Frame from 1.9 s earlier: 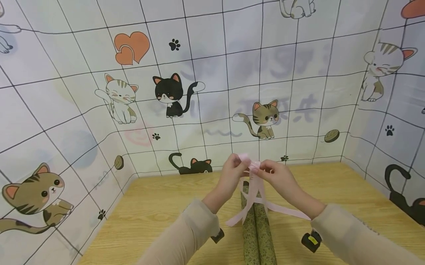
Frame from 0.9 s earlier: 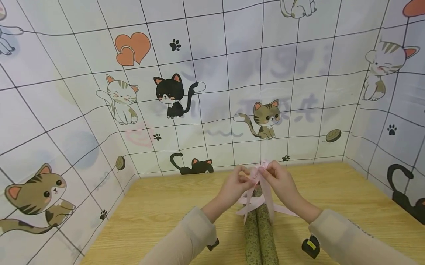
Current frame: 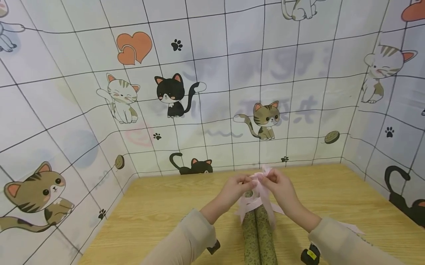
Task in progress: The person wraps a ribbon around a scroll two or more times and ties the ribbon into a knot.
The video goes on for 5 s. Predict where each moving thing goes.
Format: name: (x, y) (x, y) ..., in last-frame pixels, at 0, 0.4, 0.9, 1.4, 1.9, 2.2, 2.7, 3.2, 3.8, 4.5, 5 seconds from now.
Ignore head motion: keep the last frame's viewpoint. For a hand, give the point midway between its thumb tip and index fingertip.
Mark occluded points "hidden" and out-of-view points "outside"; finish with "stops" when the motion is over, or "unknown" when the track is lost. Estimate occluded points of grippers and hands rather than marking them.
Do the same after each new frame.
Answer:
pink ribbon: (260, 187) (258, 180) (257, 182) (258, 179) (260, 179) (260, 180) (262, 187) (262, 193) (256, 196) (256, 213) (256, 217)
left hand: (258, 184) (251, 179) (252, 178) (249, 176) (239, 177) (228, 175) (200, 172) (185, 170) (169, 184) (160, 198) (154, 205)
right hand: (264, 179) (262, 172) (264, 164) (273, 161) (281, 154) (292, 150) (306, 152) (315, 158) (319, 173) (338, 193) (343, 211)

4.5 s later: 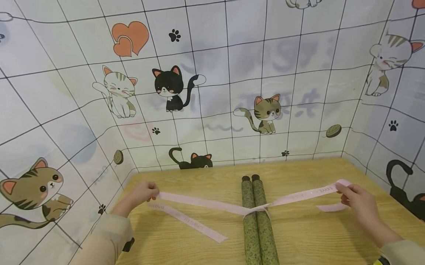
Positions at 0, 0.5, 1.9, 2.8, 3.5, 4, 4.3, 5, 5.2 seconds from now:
left hand: (160, 194) (153, 201) (240, 215) (238, 190) (248, 182) (232, 185) (234, 183) (245, 189) (245, 189)
right hand: (339, 188) (344, 207) (275, 214) (276, 216) (307, 217) (314, 224) unknown

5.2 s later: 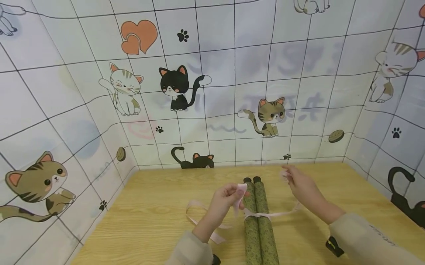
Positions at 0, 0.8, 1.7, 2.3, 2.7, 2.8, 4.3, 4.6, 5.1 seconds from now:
pink ribbon: (252, 214) (250, 212) (249, 210) (249, 210) (249, 207) (249, 208) (265, 204) (252, 212) (249, 210)
left hand: (248, 191) (248, 191) (244, 181) (247, 209) (236, 197) (231, 188) (264, 197) (255, 203) (253, 196)
right hand: (286, 172) (243, 169) (248, 186) (252, 190) (253, 189) (253, 188) (258, 185) (257, 188) (256, 196)

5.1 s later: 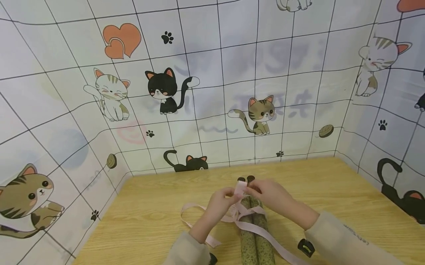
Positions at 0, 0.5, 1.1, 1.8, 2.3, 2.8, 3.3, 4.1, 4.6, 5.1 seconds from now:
pink ribbon: (242, 211) (239, 211) (244, 208) (245, 212) (239, 214) (239, 214) (256, 214) (254, 209) stops
left hand: (245, 196) (240, 195) (237, 199) (235, 201) (225, 194) (232, 199) (254, 217) (254, 202) stops
right hand: (248, 195) (252, 229) (267, 198) unknown

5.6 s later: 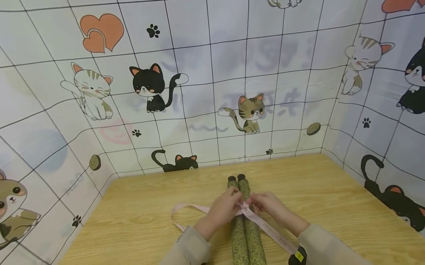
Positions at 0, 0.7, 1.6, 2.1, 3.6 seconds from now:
left hand: (244, 205) (243, 205) (247, 206) (236, 206) (208, 208)
right hand: (251, 199) (255, 196) (246, 197) (256, 196) (285, 209)

